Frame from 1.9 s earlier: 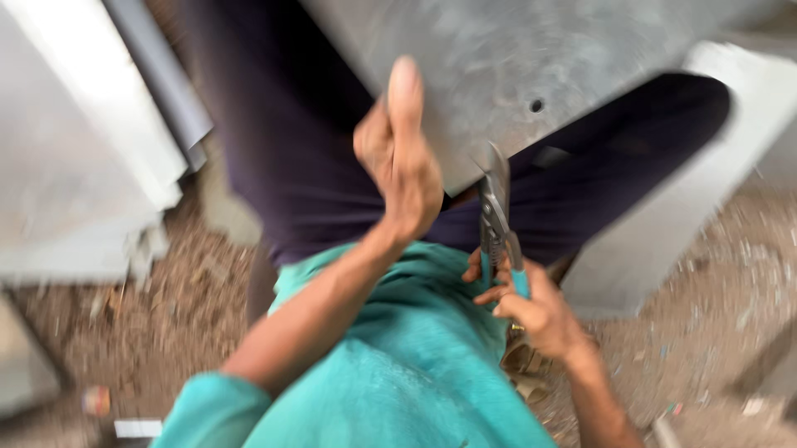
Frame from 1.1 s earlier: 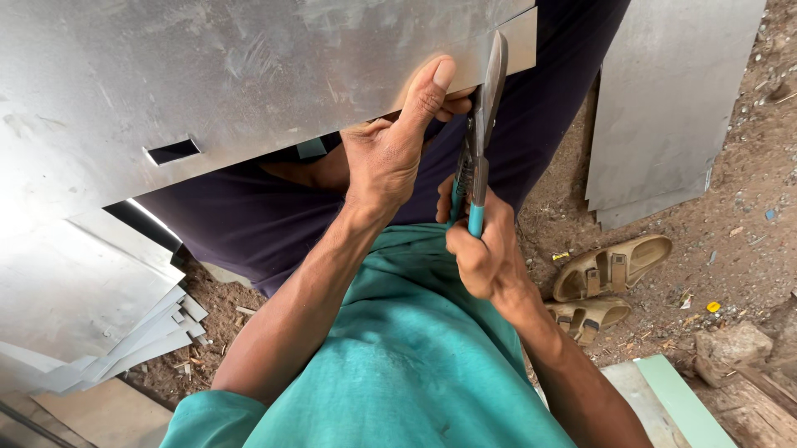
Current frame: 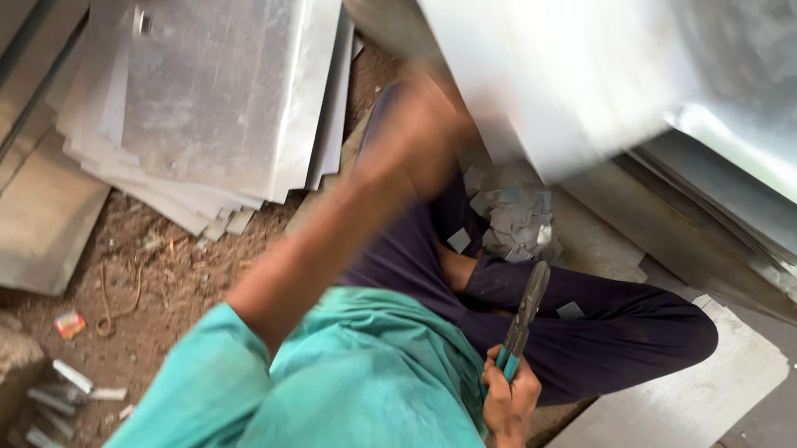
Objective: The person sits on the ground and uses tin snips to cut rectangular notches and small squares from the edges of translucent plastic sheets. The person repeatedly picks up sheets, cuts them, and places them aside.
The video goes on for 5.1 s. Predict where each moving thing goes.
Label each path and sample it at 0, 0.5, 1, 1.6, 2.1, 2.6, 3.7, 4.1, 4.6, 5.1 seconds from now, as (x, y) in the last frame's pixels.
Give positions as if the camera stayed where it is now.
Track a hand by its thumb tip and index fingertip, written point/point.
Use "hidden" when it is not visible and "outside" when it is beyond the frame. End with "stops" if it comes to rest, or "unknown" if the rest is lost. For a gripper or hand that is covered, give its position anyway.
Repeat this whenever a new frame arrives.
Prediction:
teal-handled tin snips: (521, 324) (505, 329) (437, 256) (420, 278) (436, 272) (510, 276) (484, 231) (505, 242) (559, 315) (563, 308)
grey sheet with slot and hole: (598, 68) (538, 87) (538, 87) (538, 87) (538, 87) (538, 87) hidden hidden hidden hidden
dark grey sheet with slot and hole: (224, 93) (241, 131) (250, 151) (177, 93) (418, 97) (694, 102) (576, 156) (613, 173) (462, 182) (455, 187)
left hand: (495, 110)/(502, 104) (269, 179)/(276, 180) (265, 194)/(266, 209) (109, 98)/(112, 93) unknown
right hand: (493, 366)/(490, 358) (488, 376)/(482, 365) (436, 304)/(424, 297) (417, 332)/(408, 326) (431, 324)/(420, 316) (478, 325)/(471, 312) (463, 286)/(457, 275) (491, 303)/(489, 307) (507, 355)/(516, 320) (515, 349)/(513, 334)

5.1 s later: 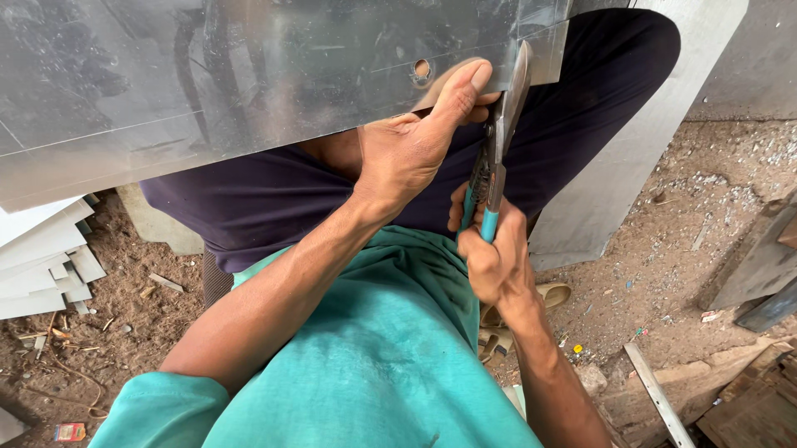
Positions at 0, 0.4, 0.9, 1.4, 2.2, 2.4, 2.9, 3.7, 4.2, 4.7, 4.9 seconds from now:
teal-handled tin snips: (494, 149) (512, 139) (470, 195) (340, 168) (377, 155) (468, 204) (476, 160) (506, 215) (469, 186) (331, 158) (311, 149)
dark grey sheet with slot and hole: (274, 75) (240, 57) (234, 75) (336, 9) (349, 21) (351, 24) (289, 34) (289, 40) (299, 22) outside outside
left hand: (463, 95)/(472, 73) (460, 38)/(463, 38) (113, 121)/(128, 110) (223, 117)/(227, 106) unknown
right hand: (469, 237)/(459, 214) (504, 213)/(509, 203) (467, 247)/(460, 248) (364, 268)/(339, 222) (405, 243)/(390, 226) (449, 274)/(432, 229) (438, 250)/(428, 202) (483, 248)/(480, 243) (450, 252)/(440, 249) (346, 258)/(319, 216) (323, 253)/(300, 202)

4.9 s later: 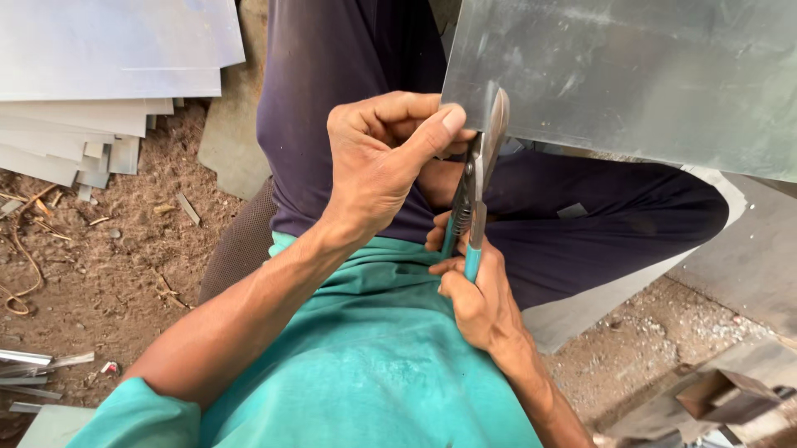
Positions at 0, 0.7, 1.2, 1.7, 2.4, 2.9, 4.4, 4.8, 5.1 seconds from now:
teal-handled tin snips: (476, 184) (499, 216) (543, 240) (552, 236) (536, 259) (476, 205) (502, 222) (555, 259) (558, 234)
dark grey sheet with slot and hole: (629, 75) (648, 93) (480, 82) (502, 95) (514, 93) (630, 117) (663, 135) (491, 75) (500, 78)
left hand: (449, 111)/(456, 104) (497, 21)/(476, 72) (586, 183)/(586, 165) (605, 189)/(597, 174) (412, 56)/(427, 70) (465, 110)/(465, 103) (577, 5)/(517, 79) (587, 184)/(573, 177) (592, 189)/(586, 179)
right hand: (449, 273)/(436, 220) (500, 284)/(484, 267) (498, 301)/(495, 258) (515, 286)/(510, 279) (510, 298)/(500, 296) (467, 300)/(447, 248) (499, 296)/(482, 271) (503, 306)/(502, 261) (503, 292)/(502, 252)

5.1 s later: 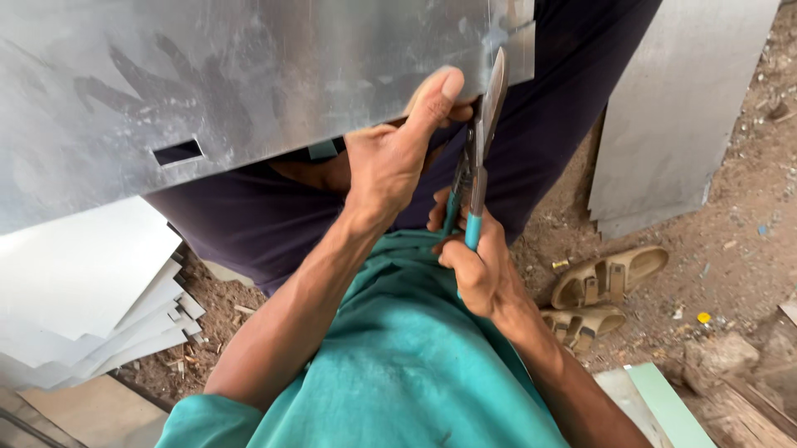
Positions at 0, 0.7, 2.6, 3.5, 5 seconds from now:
teal-handled tin snips: (478, 152) (485, 190) (398, 191) (316, 167) (450, 161)
dark grey sheet with slot and hole: (249, 81) (200, 57) hidden hidden hidden
pale mottled sheet with slot and hole: (77, 261) (77, 261) outside outside (231, 114)
left hand: (444, 97)/(448, 82) (458, 74)/(434, 50) outside (187, 160)/(191, 147) (397, 111)/(395, 96)
right hand: (449, 250)/(437, 206) (486, 245)/(489, 225) (407, 254)/(395, 251) (350, 257)/(338, 237) (442, 231)/(441, 223)

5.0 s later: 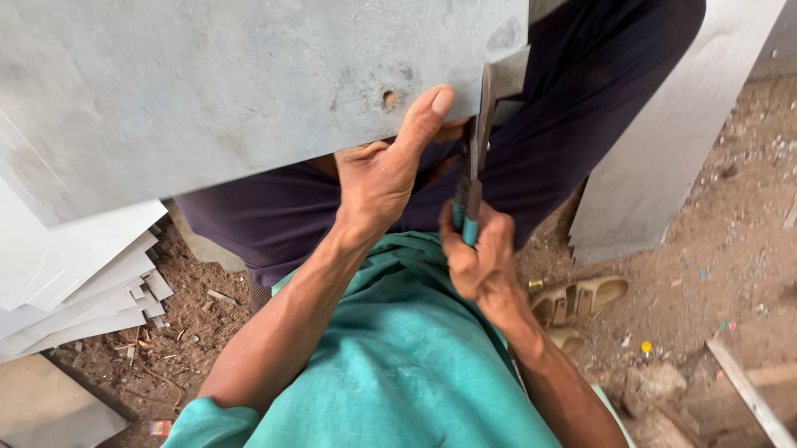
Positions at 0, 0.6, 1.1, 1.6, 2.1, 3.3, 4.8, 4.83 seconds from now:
teal-handled tin snips: (474, 159) (503, 177) (396, 175) (381, 161) (444, 200) (466, 155) (363, 167) (356, 170)
pale mottled sheet with slot and hole: (249, 85) (264, 62) outside outside (370, 15) (242, 73) outside outside
left hand: (441, 99)/(437, 84) (150, 99)/(187, 44) (263, 110)/(274, 98) (267, 132)/(280, 128) (261, 36)/(300, 88) (444, 93)/(444, 79) (188, 120)/(207, 110) (189, 121)/(206, 109)
right hand: (459, 229)/(457, 221) (504, 235)/(499, 230) (411, 270)/(386, 229) (404, 250)/(393, 234) (460, 264)/(435, 231) (444, 247)/(433, 207) (400, 261)/(370, 222) (390, 261)/(358, 217)

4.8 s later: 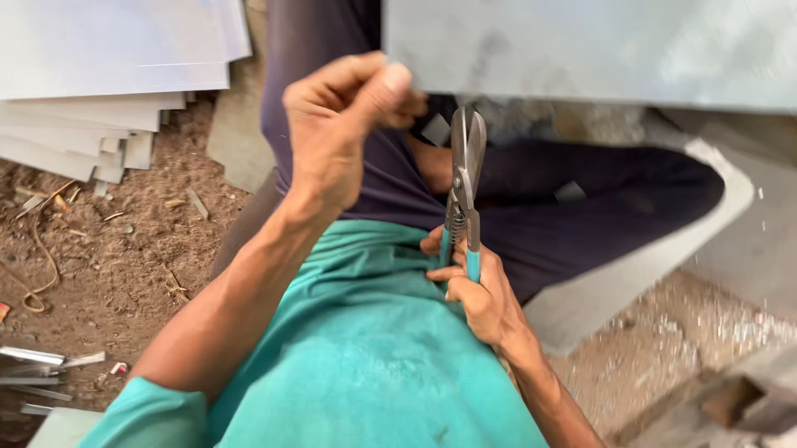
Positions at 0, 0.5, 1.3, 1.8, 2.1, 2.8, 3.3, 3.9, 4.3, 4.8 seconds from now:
teal-handled tin snips: (463, 199) (448, 168) (549, 260) (538, 232) (544, 232) (527, 256) (473, 207) (476, 191) (529, 265) (553, 218)
pale mottled sheet with slot and hole: (592, 52) (559, 45) (430, 71) (441, 86) (467, 88) (473, 80) (615, 97) (601, 75) (558, 102) (477, 69)
left hand: (397, 88)/(407, 86) (398, 98)/(404, 96) (519, 159)/(514, 170) (553, 174)/(552, 164) (574, 167)/(562, 156) (384, 28)/(371, 26) (446, 115)/(447, 117) (467, 83)/(455, 95) (517, 98)/(499, 121) (582, 163)/(581, 152)
right hand: (458, 289)/(434, 237) (439, 257)/(421, 224) (506, 315)/(504, 265) (503, 302)/(498, 263) (521, 278)/(516, 278) (511, 301)/(504, 296) (459, 289)/(440, 244) (454, 257)/(450, 256) (515, 310)/(495, 276) (499, 272)/(501, 231)

